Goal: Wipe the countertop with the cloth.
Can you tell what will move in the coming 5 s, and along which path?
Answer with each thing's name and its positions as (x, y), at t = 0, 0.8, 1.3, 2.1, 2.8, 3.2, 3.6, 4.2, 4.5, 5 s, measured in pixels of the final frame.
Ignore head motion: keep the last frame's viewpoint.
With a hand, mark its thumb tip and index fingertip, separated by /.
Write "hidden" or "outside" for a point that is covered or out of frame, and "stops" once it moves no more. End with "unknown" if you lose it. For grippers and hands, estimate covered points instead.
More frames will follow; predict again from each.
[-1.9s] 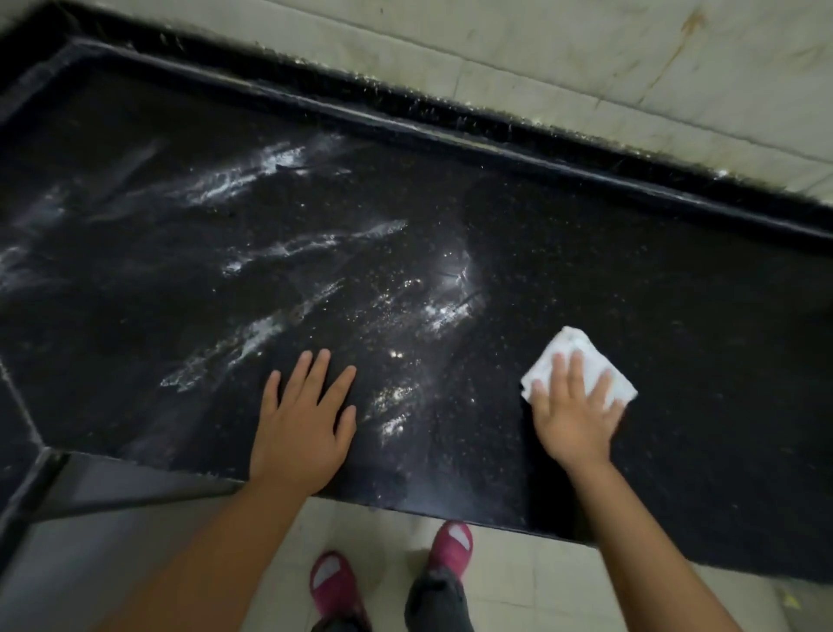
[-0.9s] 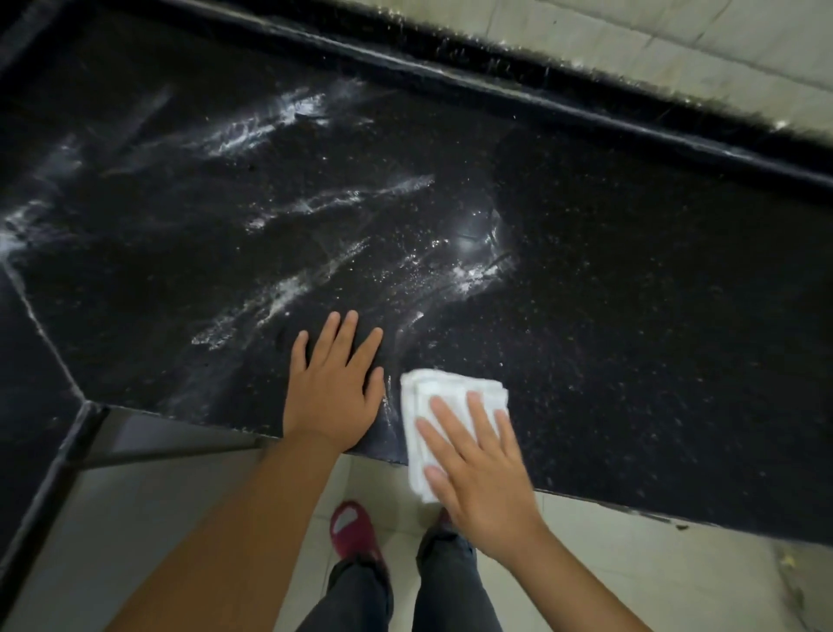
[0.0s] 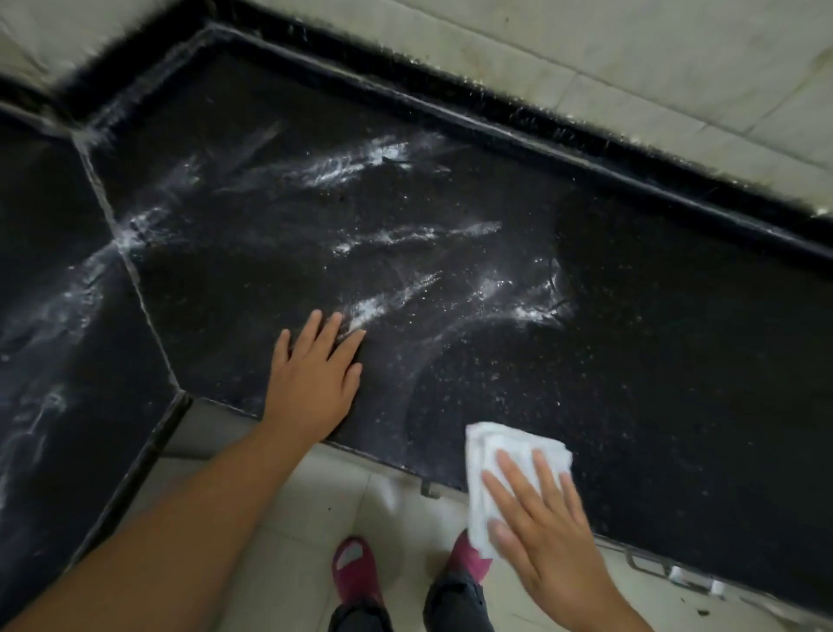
white folded cloth: (515, 482) (481, 437) (500, 263) (502, 248) (536, 193) (608, 278) (612, 200) (564, 278) (559, 194) (591, 310)
left hand: (354, 370)/(347, 355) (355, 362)/(351, 345) (354, 358)/(350, 339) (419, 272)/(405, 261) (440, 253)/(429, 225) (451, 246)/(428, 226) (452, 249)/(427, 233) (451, 252)/(424, 238) (451, 252)/(425, 237) (439, 256)/(426, 232)
right hand: (494, 510)/(476, 464) (459, 469)/(448, 426) (470, 274)/(482, 245) (474, 252)/(473, 234) (506, 200)/(514, 178) (583, 293)/(570, 280) (584, 186)/(606, 179) (553, 294)/(535, 283) (532, 200)/(537, 177) (585, 338)/(562, 309)

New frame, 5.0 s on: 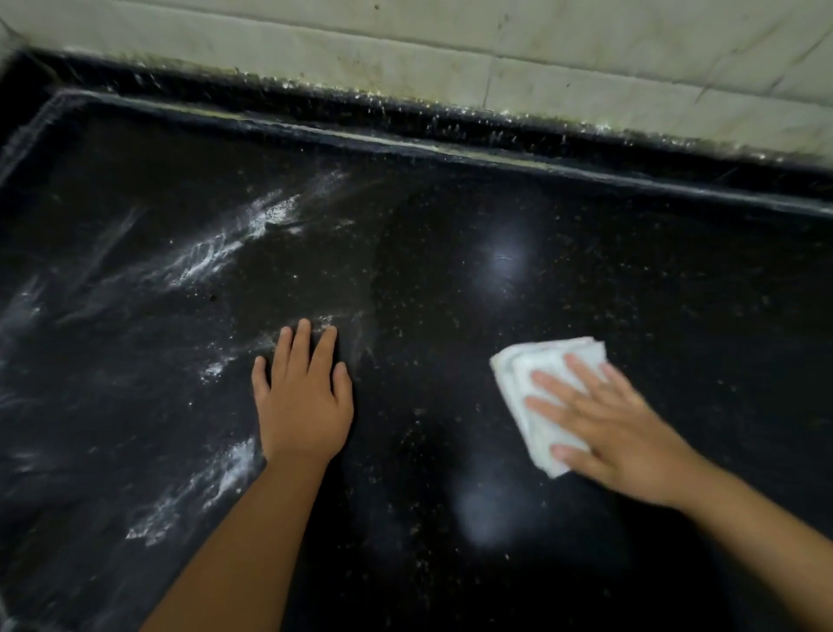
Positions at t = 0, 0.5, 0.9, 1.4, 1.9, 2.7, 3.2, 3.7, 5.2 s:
white folded cloth: (553, 397) (415, 349) (580, 424) (212, 519) (410, 466) (286, 458) (383, 598) (96, 574) (215, 318)
left hand: (335, 356)/(322, 319) (335, 356)/(323, 315) (326, 377)/(314, 323) (57, 608)/(81, 544) (56, 563)/(98, 473) (86, 548)/(122, 494) outside/(34, 549) outside/(27, 561) outside/(18, 555)
right hand: (544, 444)/(515, 395) (388, 391)/(388, 353) (545, 437)/(550, 378) (163, 570)/(201, 541) (364, 483)/(386, 425) (245, 486)/(263, 426) (328, 622)/(367, 533) (40, 628)/(89, 571) (169, 347)/(196, 306)

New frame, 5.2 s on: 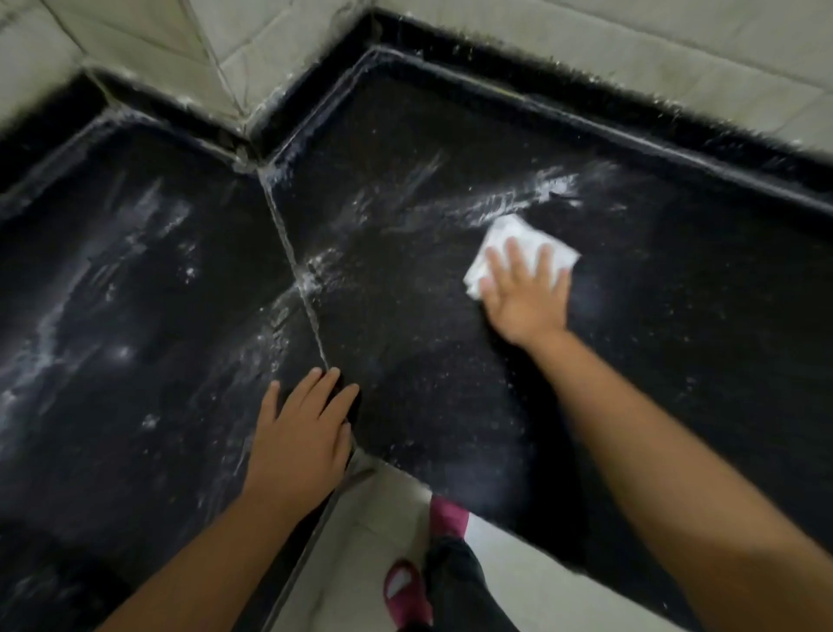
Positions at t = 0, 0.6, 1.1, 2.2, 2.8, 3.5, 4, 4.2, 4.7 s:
white folded cloth: (519, 261) (695, 243) (559, 312) (612, 217) (609, 316) (507, 283) (601, 153) (483, 133) (581, 226)
left hand: (341, 424)/(340, 406) (437, 290)/(423, 262) (439, 295)/(419, 271) (426, 299)/(413, 280) (427, 302)/(415, 283) (428, 301)/(407, 285) (426, 303)/(408, 282) (427, 302)/(409, 282) (434, 290)/(415, 264)
right hand: (483, 274)/(491, 248) (657, 256)/(669, 229) (539, 337)/(528, 323) (574, 236)/(581, 210) (586, 344)/(571, 322) (495, 306)/(484, 294) (562, 152)/(582, 135) (454, 148)/(460, 125) (555, 243)/(555, 216)

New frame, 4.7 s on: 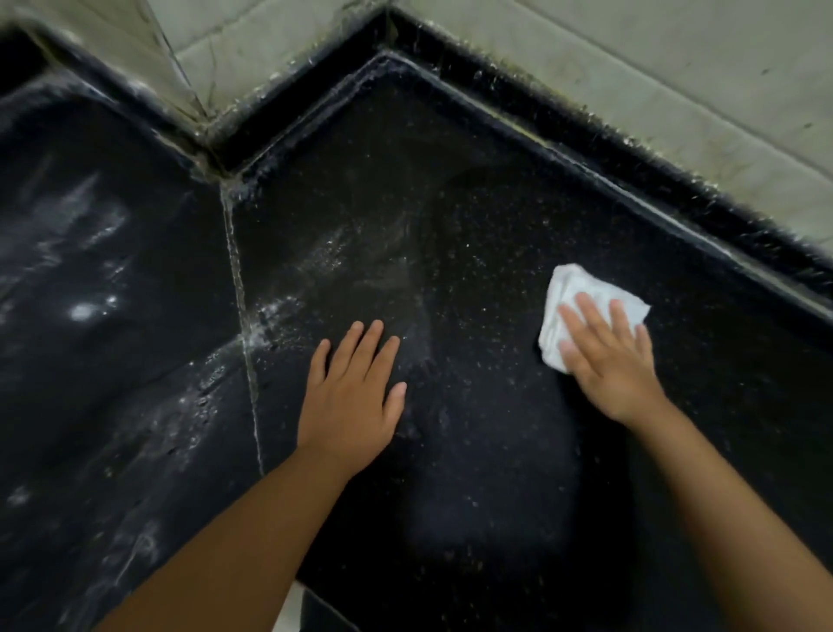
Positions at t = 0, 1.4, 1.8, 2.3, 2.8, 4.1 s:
white folded cloth: (590, 317) (422, 421) (359, 300) (490, 290) (477, 396) (357, 177)
left hand: (404, 378)/(390, 328) (236, 296)/(218, 257) stops
right hand: (556, 333)/(561, 295) (395, 460)/(391, 426) (310, 332)/(318, 287) (452, 313)/(463, 275) (444, 432)/(436, 389) (320, 204)/(330, 167)

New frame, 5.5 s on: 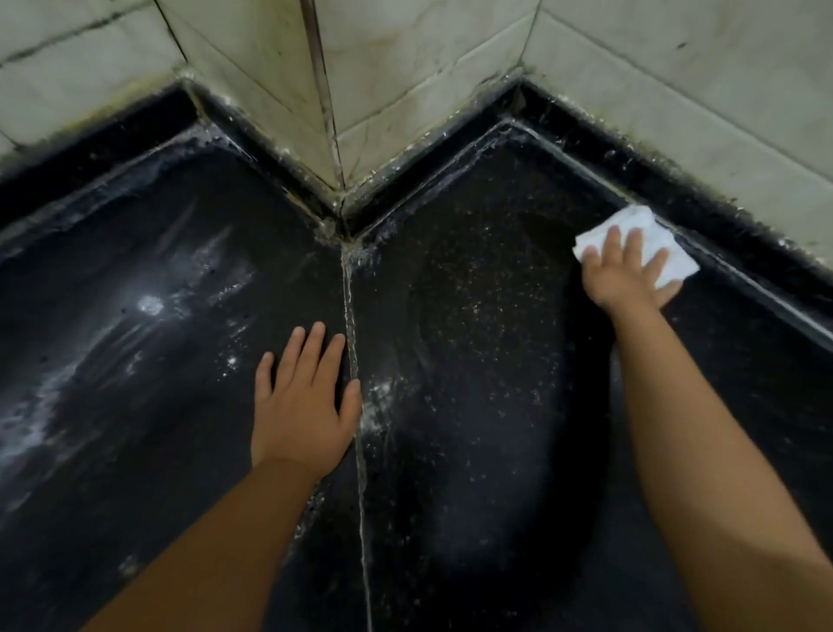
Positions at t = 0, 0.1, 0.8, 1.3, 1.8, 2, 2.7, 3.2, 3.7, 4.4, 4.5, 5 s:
white folded cloth: (635, 249) (592, 216) (428, 271) (516, 462) (360, 319) (380, 492) (350, 334) (385, 533) (338, 396) (368, 490) (256, 513) outside
left hand: (356, 375)/(337, 321) (355, 378)/(338, 323) (350, 379)/(335, 320) (318, 410)/(301, 355) (233, 536)/(220, 487) (218, 519)/(192, 463) (218, 523)/(197, 465) (216, 519)/(194, 466) (220, 520)/(197, 466) (84, 627)/(84, 548) outside/(47, 563) (93, 541)/(94, 472)
right hand: (587, 252)/(610, 230) (551, 222)/(571, 199) (403, 303)/(392, 262) (492, 506)/(479, 450) (328, 351)/(323, 306) (363, 550)/(359, 494) (315, 370)/(317, 317) (339, 601)/(357, 532) (293, 452)/(306, 386) (317, 528)/(339, 456) (199, 565)/(226, 483) outside/(296, 575)

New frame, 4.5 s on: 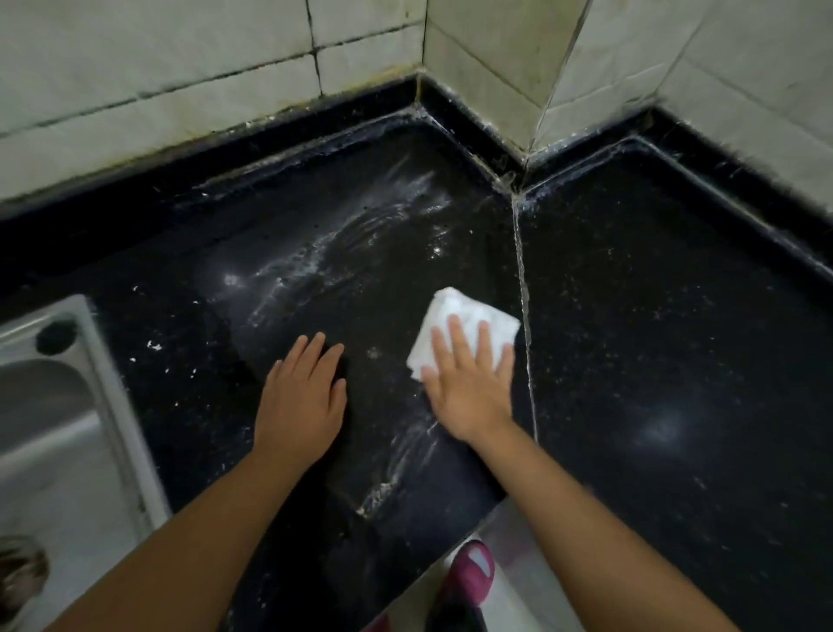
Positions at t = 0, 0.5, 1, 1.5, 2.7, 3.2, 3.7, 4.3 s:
white folded cloth: (462, 337) (504, 408) (463, 520) (368, 490) (497, 216) (503, 263) (398, 279) (346, 176)
left hand: (341, 371)/(335, 333) (356, 331)/(353, 295) (357, 332)/(354, 296) (355, 332)/(353, 297) (348, 333)/(340, 317) (352, 322)/(343, 312) (354, 328)/(344, 308) (353, 329)/(342, 307)
right hand: (425, 358)/(437, 320) (471, 433)/(483, 385) (436, 546)/(444, 501) (338, 523)/(347, 481) (473, 225)/(485, 204) (479, 280)/(481, 265) (383, 301)/(380, 292) (331, 194)/(327, 169)

